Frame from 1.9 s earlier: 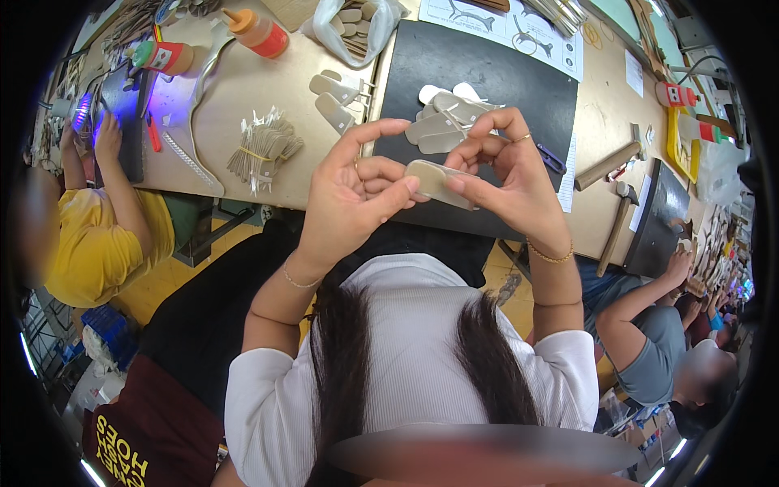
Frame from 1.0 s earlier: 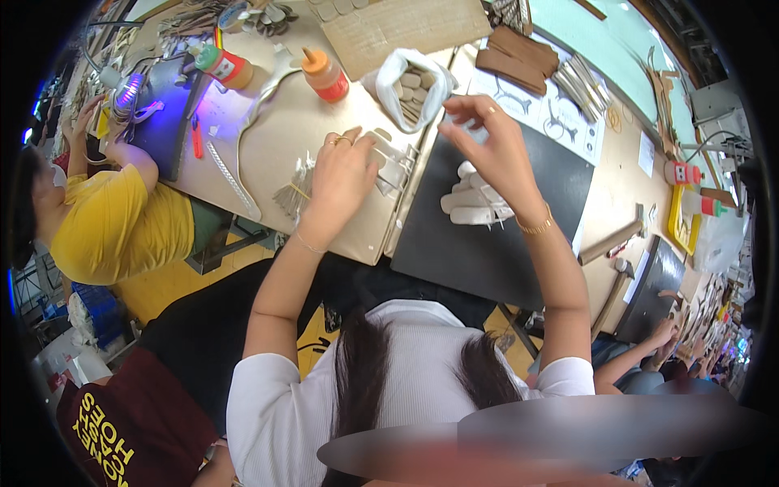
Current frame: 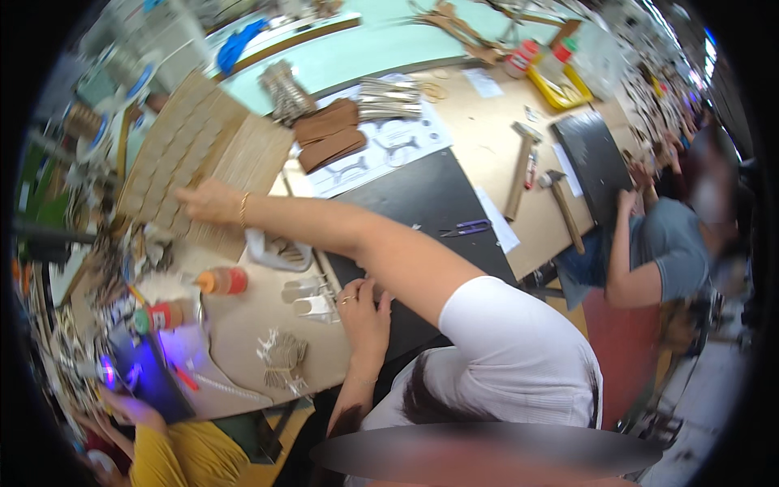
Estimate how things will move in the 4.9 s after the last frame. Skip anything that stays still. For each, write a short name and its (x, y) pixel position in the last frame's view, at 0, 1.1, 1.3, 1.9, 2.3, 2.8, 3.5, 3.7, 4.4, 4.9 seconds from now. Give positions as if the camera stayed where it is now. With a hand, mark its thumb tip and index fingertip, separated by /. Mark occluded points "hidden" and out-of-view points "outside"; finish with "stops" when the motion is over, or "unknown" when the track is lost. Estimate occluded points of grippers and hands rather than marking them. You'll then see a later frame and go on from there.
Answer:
silver leather tab: hidden (389, 287) (397, 297) (407, 308) stops
beige oval pad: hidden (398, 234) (410, 255) (400, 307) stops
left hand: (386, 296)/(372, 280) (385, 302)/(381, 299) (382, 299)/(376, 285) (399, 324)/(389, 295) (400, 330)/(391, 298) (401, 325)/(391, 299) (396, 326)/(372, 296) (395, 325)/(368, 294) (394, 324)/(362, 297) (391, 325)/(353, 296)
right hand: (199, 211)/(206, 209) (417, 232)/(414, 233) (428, 256)/(426, 257) (413, 305)/(414, 298) (414, 305)/(416, 298) (416, 307)/(418, 300) (413, 305)/(422, 282) (414, 312)/(416, 276) (408, 315)/(408, 279) (402, 312)/(405, 277)

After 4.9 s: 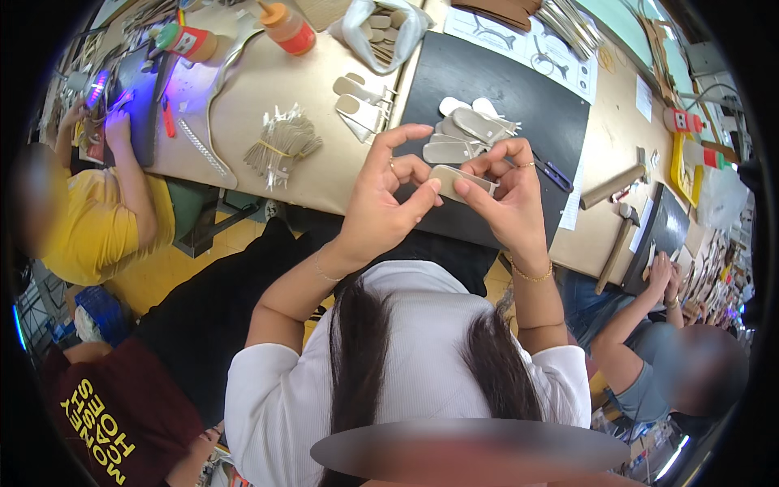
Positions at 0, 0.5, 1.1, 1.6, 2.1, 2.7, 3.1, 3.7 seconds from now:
silver leather tab: (461, 185) (368, 111) (359, 112) stops
beige oval pad: (448, 181) (400, 144) (348, 108) stops
silver leather tab: (448, 152) (448, 152) (448, 152) (448, 152) (459, 156) (449, 160) (451, 173) (452, 192)
beige oval pad: hidden hidden hidden outside (432, 20) (512, 142) (446, 178) (440, 179)
left hand: (436, 186)/(422, 127) (359, 113)/(355, 85) (458, 173)/(455, 137) (460, 161)/(454, 137) (454, 159)/(449, 146) (441, 155)/(445, 132) (434, 178)/(444, 144) (428, 192)/(444, 156)
right hand: (456, 183)/(486, 155) (401, 37)/(409, 25) outside outside outside/(433, 4) (522, 157)/(521, 156) (467, 189)/(467, 186) (463, 190)/(464, 184)

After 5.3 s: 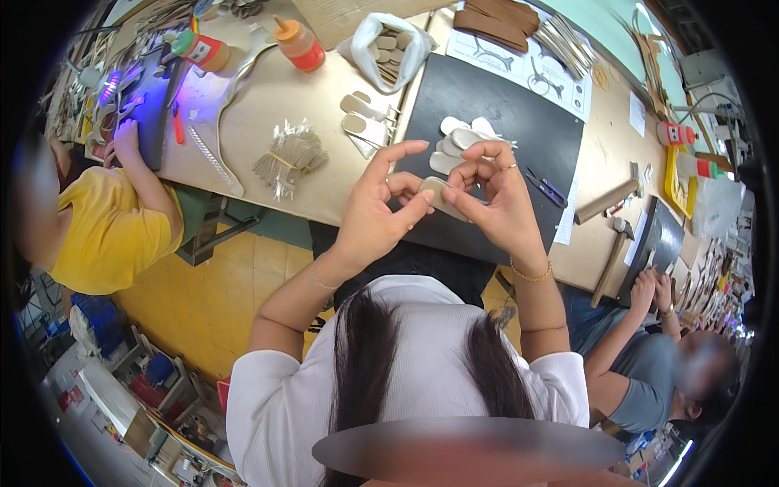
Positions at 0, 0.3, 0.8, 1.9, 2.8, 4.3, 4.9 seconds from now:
silver leather tab: (446, 198) (378, 127) (370, 120) stops
beige oval pad: (435, 192) (402, 157) (359, 114) stops
silver leather tab: hidden hidden hidden hidden (463, 163) (448, 215) (437, 190)
beige oval pad: hidden hidden hidden outside (507, 135) (474, 151) (486, 174)
silver leather tab: hidden hidden hidden hidden hidden (462, 200) (476, 220)
left hand: (429, 194)/(421, 143) (374, 133)/(372, 95) (417, 154)/(418, 120) (465, 168)/(461, 133) (453, 160)/(453, 140) (437, 207)/(451, 199) (422, 191)/(433, 181)
right hand: (443, 194)/(460, 157) (404, 82)/(409, 58) outside outside (518, 143)/(515, 146) (485, 155)/(484, 158) (502, 178)/(498, 184)

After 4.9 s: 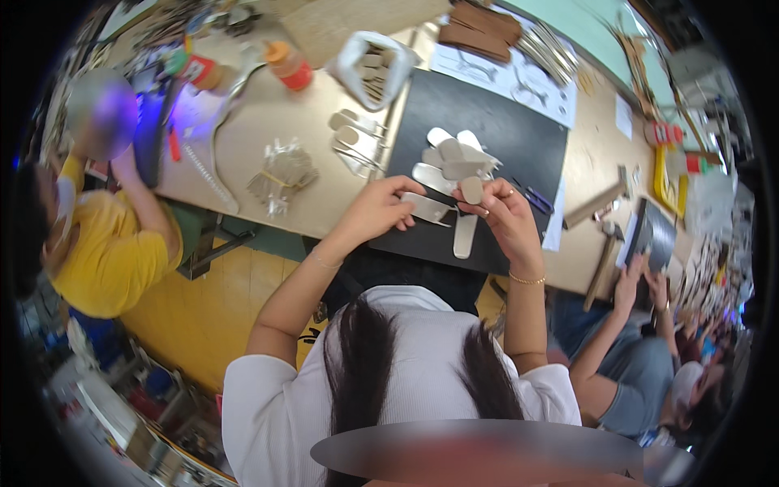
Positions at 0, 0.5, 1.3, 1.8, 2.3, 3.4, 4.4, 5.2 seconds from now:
silver leather tab: (425, 207) (383, 194) (428, 234) (426, 231) (428, 234) (392, 184) (351, 147) (351, 147)
beige oval pad: (471, 190) (455, 217) (421, 225) (419, 225) (418, 227) (381, 179) (339, 141) (339, 141)
left hand: (411, 208)/(421, 199) (372, 192)/(375, 178) (406, 231)/(423, 204) (408, 236)/(423, 208) (410, 229)/(422, 207) (375, 179)/(375, 150) (437, 207)/(437, 181) (438, 205)/(440, 172)
right hand: (487, 193)/(483, 199) (462, 218)/(462, 225) (438, 223)/(442, 231) (437, 223)/(440, 228) (436, 227)/(442, 230) (412, 181)/(420, 158) outside outside

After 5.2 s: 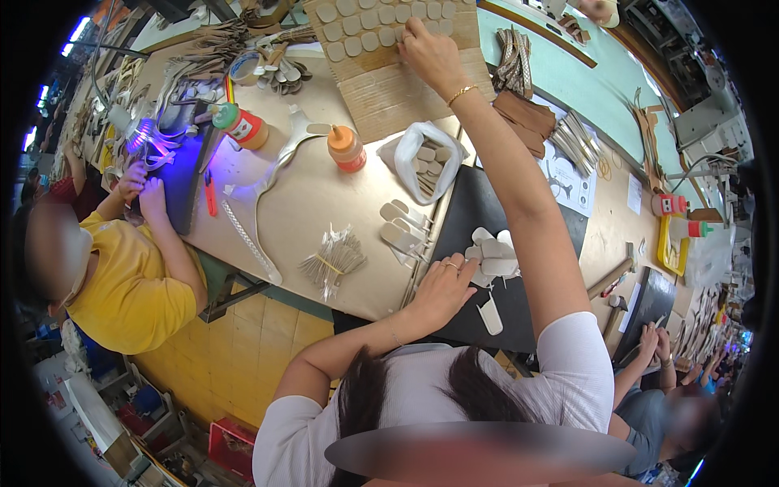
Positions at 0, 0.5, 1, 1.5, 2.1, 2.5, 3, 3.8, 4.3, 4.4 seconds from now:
silver leather tab: (480, 278) (476, 281) (464, 284) (437, 281) (466, 307) (468, 311) (469, 313) (473, 313) (467, 310) (462, 305)
beige oval pad: hidden (422, 39) (501, 215) (485, 270) (462, 305) (462, 305) (462, 307) (464, 309) (458, 306) (453, 301)
left hand: (471, 290)/(476, 262) (469, 286)/(472, 264) (455, 279)/(456, 276) (426, 281)/(428, 267) (448, 307)/(457, 280) (450, 316)/(462, 287) (456, 312)/(462, 288) (457, 313)/(460, 274) (452, 312)/(452, 270) (447, 305)/(446, 265)
right hand: (407, 43)/(409, 40) (409, 43)/(416, 42) (514, 221)/(507, 219) (496, 276)/(492, 281) (481, 311)/(479, 308) (480, 309)/(479, 307) (481, 311)/(482, 309) (471, 316)/(474, 303) (463, 311)/(465, 304) (459, 306)/(461, 297)

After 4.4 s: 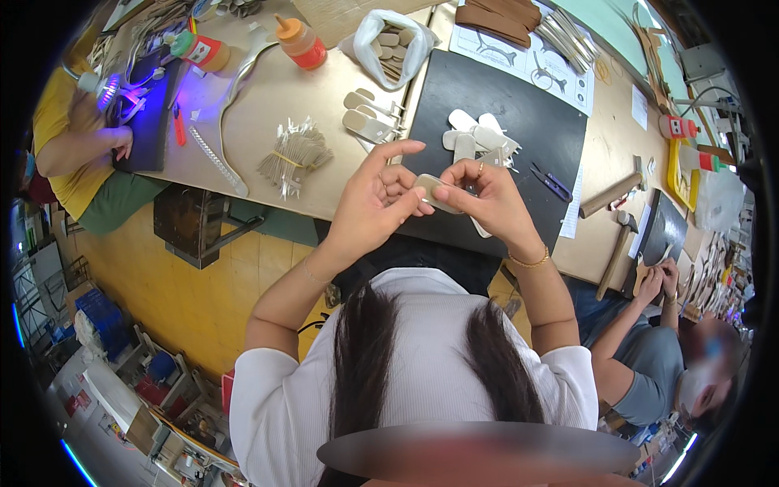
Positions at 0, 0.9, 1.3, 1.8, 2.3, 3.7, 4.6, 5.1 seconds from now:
silver leather tab: (441, 195) (372, 124) stops
beige oval pad: (428, 189) (360, 117) stops
silver leather tab: (464, 149) (464, 149) (464, 149) (464, 149) (479, 162) (444, 194) (454, 215) (465, 212)
beige oval pad: hidden hidden hidden hidden outside (447, 201) stops
left hand: (420, 192)/(416, 146) (467, 211)/(468, 178) (464, 204)/(465, 186) (470, 190)/(472, 160) (473, 190)/(465, 179) (420, 191)/(432, 167) (426, 207)/(436, 181) (431, 205)/(438, 170)
right hand: (435, 194)/(440, 186) outside outside outside outside (467, 201)/(468, 200) (459, 199)/(458, 196) (455, 207)/(465, 196)

